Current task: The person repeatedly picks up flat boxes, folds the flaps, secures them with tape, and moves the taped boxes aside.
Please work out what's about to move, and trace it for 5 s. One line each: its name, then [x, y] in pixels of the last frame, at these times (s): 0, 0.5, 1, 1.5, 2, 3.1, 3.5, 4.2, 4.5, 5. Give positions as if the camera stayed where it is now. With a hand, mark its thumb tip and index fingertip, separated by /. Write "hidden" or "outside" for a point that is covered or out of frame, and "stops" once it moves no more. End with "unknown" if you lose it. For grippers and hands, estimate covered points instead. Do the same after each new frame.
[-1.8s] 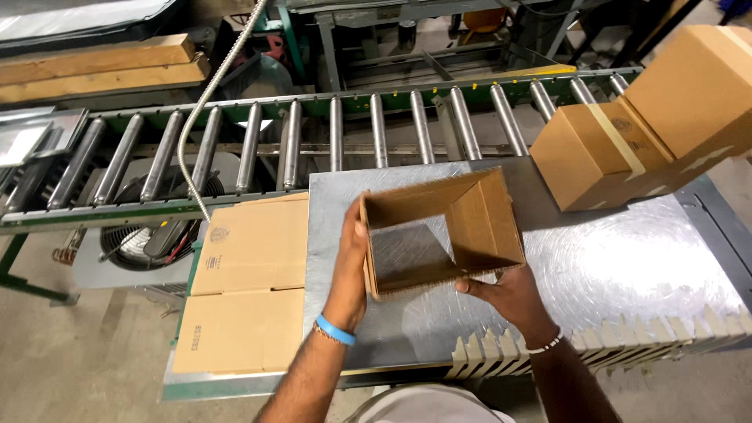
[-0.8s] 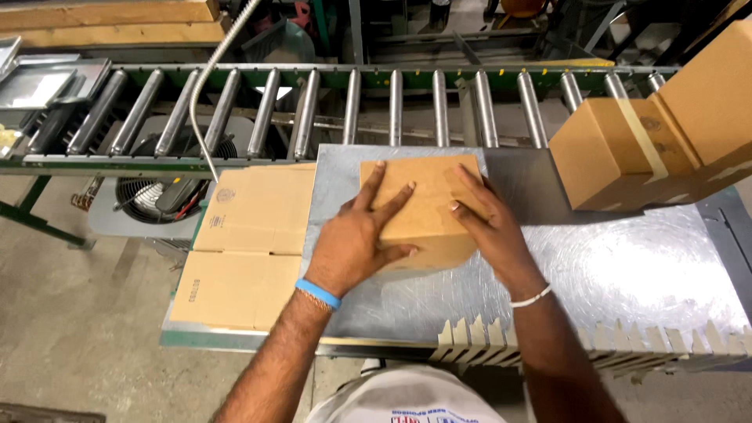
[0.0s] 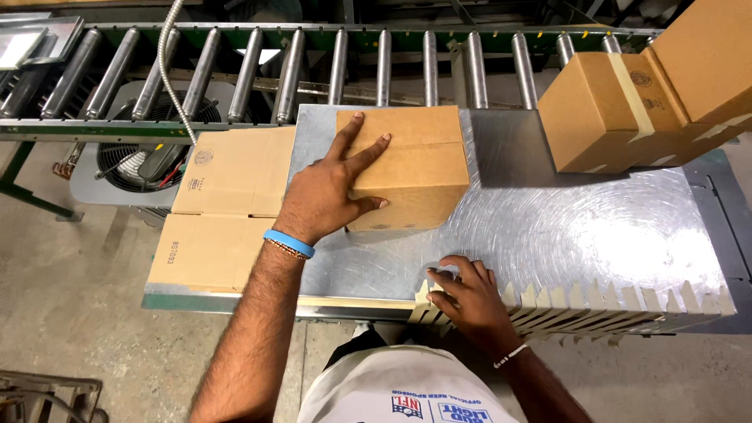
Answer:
strip of beige masking tape: [421, 303] [418, 308] [419, 324] [408, 385] [395, 255] [387, 130] [377, 127] [386, 131] stops
left hand: [381, 207]/[388, 141] [380, 208]/[387, 140] [381, 208]/[388, 141] [387, 208]/[389, 137] [382, 206]/[390, 138] [334, 160]/[335, 148] [316, 138]/[307, 131] [337, 138]/[325, 132] [338, 137]/[327, 132] [336, 132]/[325, 123]
right hand: [431, 299]/[426, 275] [425, 292]/[427, 277] [428, 319]/[432, 325] [436, 383]/[442, 390] [430, 236]/[442, 226] [422, 118]/[457, 101] [433, 118]/[465, 109] [446, 126]/[473, 115] stops

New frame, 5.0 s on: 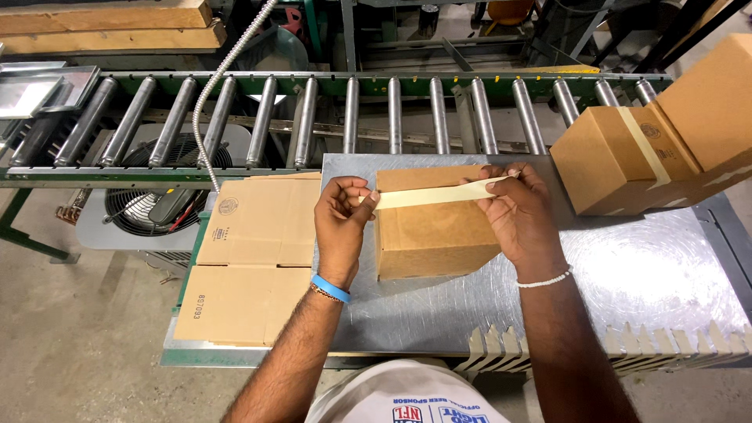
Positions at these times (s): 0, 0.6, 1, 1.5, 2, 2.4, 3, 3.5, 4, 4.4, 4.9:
left hand: [378, 192]/[366, 184] [378, 195]/[371, 190] [380, 190]/[377, 169] [409, 224]/[404, 187] [409, 221]/[403, 187] [410, 223]/[405, 188] [529, 264]/[513, 204] [499, 266]/[468, 198] [430, 253]/[398, 200] [424, 257]/[398, 199] [425, 260]/[402, 200]
right hand: [490, 187]/[513, 175] [490, 188]/[513, 175] [488, 186]/[511, 173] [523, 183]/[527, 191] [517, 196]/[517, 200] [505, 204]/[504, 208] [490, 207]/[492, 203] [499, 202]/[500, 215] [501, 203]/[504, 214] [497, 209]/[488, 215] [485, 190]/[491, 182]

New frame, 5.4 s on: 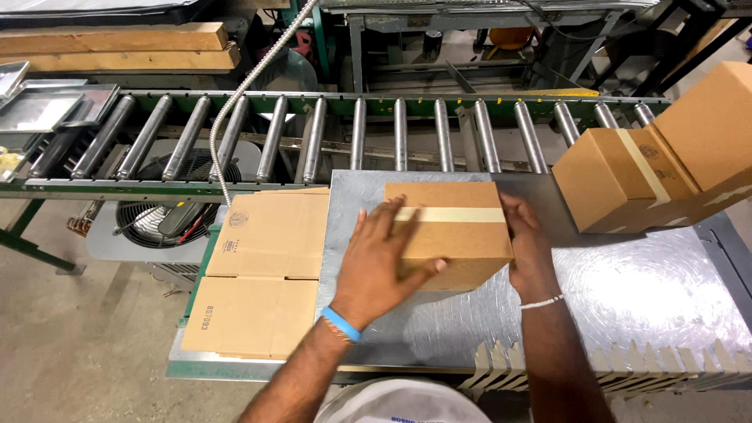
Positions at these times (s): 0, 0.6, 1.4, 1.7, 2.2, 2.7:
small brown cardboard box: [447, 233] [454, 231] [450, 249] stops
left hand: [441, 263]/[419, 207] [363, 262]/[377, 233] [404, 260]/[386, 219] [432, 265]/[421, 253] [422, 252]/[384, 202] [449, 284]/[414, 226]
right hand: [509, 206]/[498, 198] [559, 263]/[531, 242] [506, 271]/[514, 240] [488, 281]/[470, 250] [466, 250]/[506, 192] [502, 258]/[497, 225]

